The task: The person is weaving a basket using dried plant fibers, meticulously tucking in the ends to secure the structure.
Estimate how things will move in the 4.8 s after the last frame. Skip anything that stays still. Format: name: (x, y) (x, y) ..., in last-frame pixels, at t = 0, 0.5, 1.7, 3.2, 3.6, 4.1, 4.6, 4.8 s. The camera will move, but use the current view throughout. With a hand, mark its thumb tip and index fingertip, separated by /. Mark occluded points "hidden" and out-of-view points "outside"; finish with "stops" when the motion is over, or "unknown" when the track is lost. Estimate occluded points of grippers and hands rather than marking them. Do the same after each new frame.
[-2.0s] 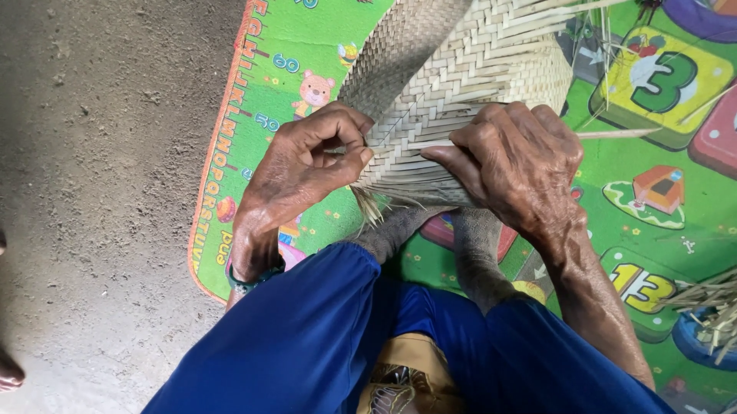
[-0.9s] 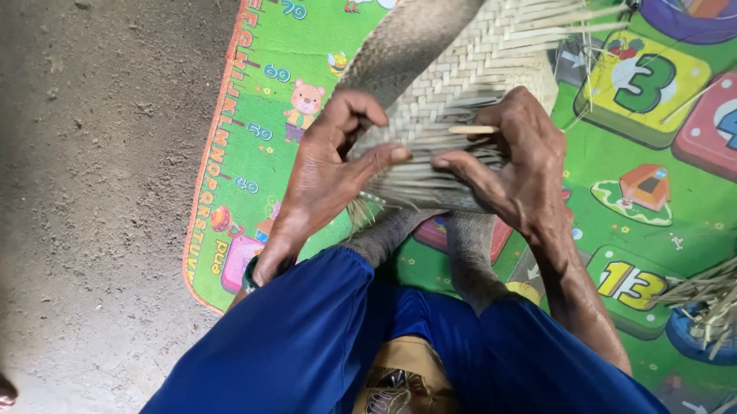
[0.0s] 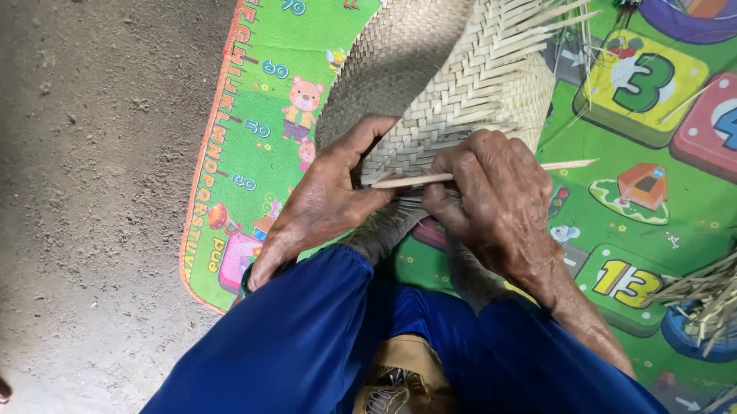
woven straw basket: (438, 90) (436, 93) (430, 135) (448, 51) (454, 134) (444, 141) (421, 152) (406, 141)
thin pointed weaving stick: (484, 174) (517, 173) (584, 248) (612, 53) (489, 84) (554, 76) (559, 94) (535, 121)
left hand: (384, 190)/(413, 140) (410, 177)/(414, 141) (430, 99)/(430, 96) outside (393, 77)/(420, 39) (373, 106)/(401, 74) (420, 95)/(427, 53) (381, 110)/(380, 78)
right hand: (435, 171)/(443, 168) (492, 166)/(495, 170) (570, 241)/(577, 244) (548, 43)/outside (459, 81)/(425, 44) (493, 103)/(498, 73) (466, 90)/(469, 98) (491, 99)/(479, 82)

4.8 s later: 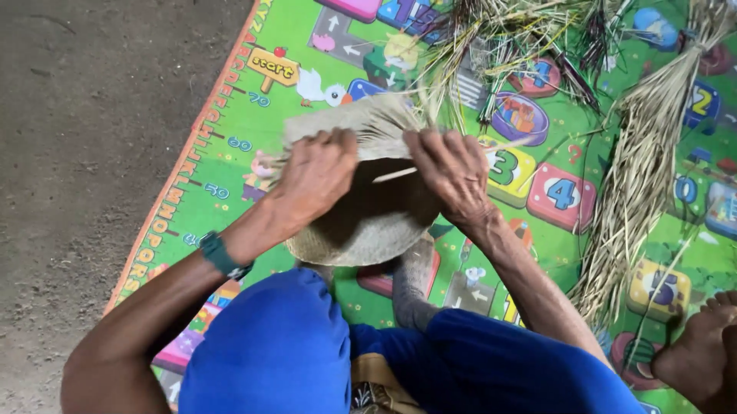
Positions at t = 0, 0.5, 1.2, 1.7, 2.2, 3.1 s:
woven straw basket: (360, 184) (365, 174) (398, 180) (404, 183) (371, 118) (375, 101)
thin pointed weaving stick: (443, 162) (473, 140) (480, 187) (482, 162) (499, 172) (409, 154)
left hand: (343, 161)/(343, 140) (339, 108)/(364, 56) (334, 160)/(331, 139) (376, 142)/(388, 116) (331, 86)/(273, 38) (341, 103)/(331, 64)
right hand: (417, 150)/(410, 139) (437, 115)/(416, 93) (481, 182)/(474, 166) (458, 150)/(451, 128) (503, 167)/(479, 177) (400, 151)/(394, 140)

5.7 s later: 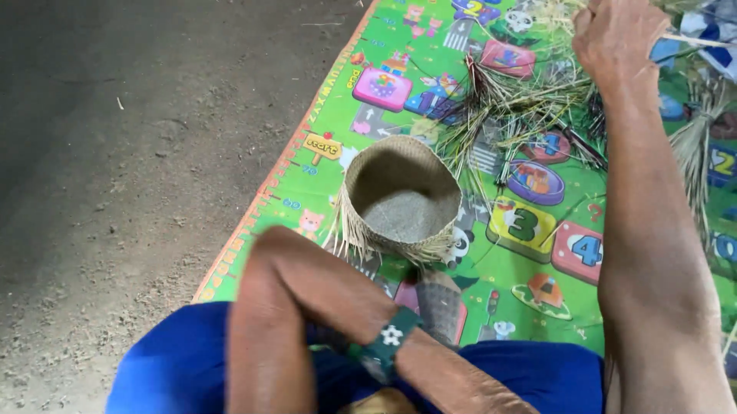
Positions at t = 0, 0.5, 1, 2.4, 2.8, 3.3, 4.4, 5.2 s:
woven straw basket: (401, 198) (402, 201) (455, 181) (433, 208) stops
thin pointed weaving stick: (679, 38) hidden hidden (468, 211) (470, 214) (476, 204) (481, 210) (521, 238)
left hand: (595, 381)/(619, 361) (459, 249)/(444, 230) (407, 185)/(408, 170) (424, 231)/(431, 218) (429, 228)/(432, 191) (440, 227)/(432, 193) (421, 227)/(432, 195) (422, 224)/(431, 193)

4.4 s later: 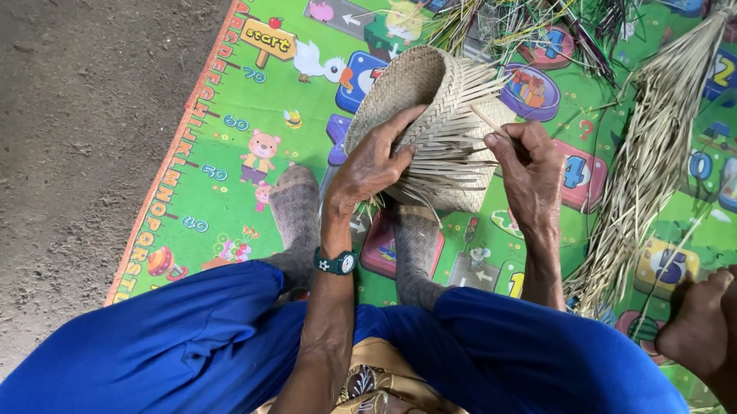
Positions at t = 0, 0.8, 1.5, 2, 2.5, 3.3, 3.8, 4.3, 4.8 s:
woven straw basket: (428, 127) (432, 125) (437, 124) (425, 138) stops
thin pointed weaving stick: (493, 128) (546, 168) (513, 168) (553, 177) (538, 186) (551, 179) (540, 181) (525, 176) (519, 179)
left hand: (413, 151)/(430, 107) (416, 148)/(429, 105) (419, 126)/(424, 106) (426, 108)/(444, 89) (436, 121)/(450, 110) (431, 150)/(446, 122) (431, 146)/(449, 116) (424, 143)/(441, 97) (421, 147)/(434, 102)
right hand: (491, 135)/(494, 137) (495, 154)/(480, 151) (475, 157)/(474, 150) (518, 157)/(502, 143) (495, 164)/(478, 153) (500, 165)/(481, 163) (490, 162)/(473, 161) (480, 160)/(462, 153) (481, 159)/(464, 155)

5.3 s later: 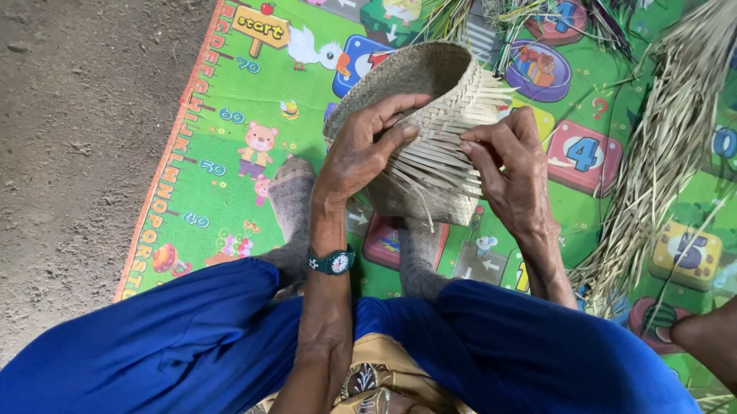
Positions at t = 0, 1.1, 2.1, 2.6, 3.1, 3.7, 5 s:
left hand: (415, 122)/(432, 93) (420, 124)/(430, 89) (428, 132)/(439, 101) (434, 133)/(437, 123) (449, 150)/(445, 119) (426, 128)/(437, 110) (418, 141)/(432, 101)
right hand: (469, 141)/(465, 131) (475, 161)/(482, 150) (531, 164)/(526, 150) (469, 135)/(457, 132) (450, 129)/(436, 123) (500, 134)/(493, 122) (473, 154)/(470, 152)

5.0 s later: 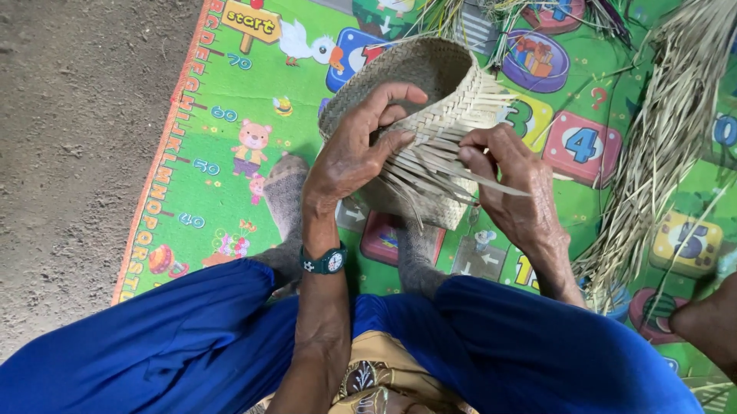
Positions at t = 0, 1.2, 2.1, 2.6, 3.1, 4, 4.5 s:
woven straw basket: (415, 127) (413, 130) (405, 131) (417, 132) (414, 117) (394, 86) (380, 98)
thin pointed weaving stick: hidden (504, 174) (441, 116) (473, 103) (500, 86) (493, 84) (473, 80)
left hand: (410, 136)/(423, 94) (402, 137)/(403, 139) (405, 133)/(407, 151) (382, 116)/(370, 87) (473, 243)/(490, 219) (365, 51)/(386, 14) (384, 76)/(375, 85)
right hand: (466, 148)/(463, 146) (454, 154)/(459, 152) (410, 138)/(432, 102) (445, 116)/(448, 111) (479, 94)/(476, 99) (472, 95)/(464, 82) (451, 97)/(450, 79)

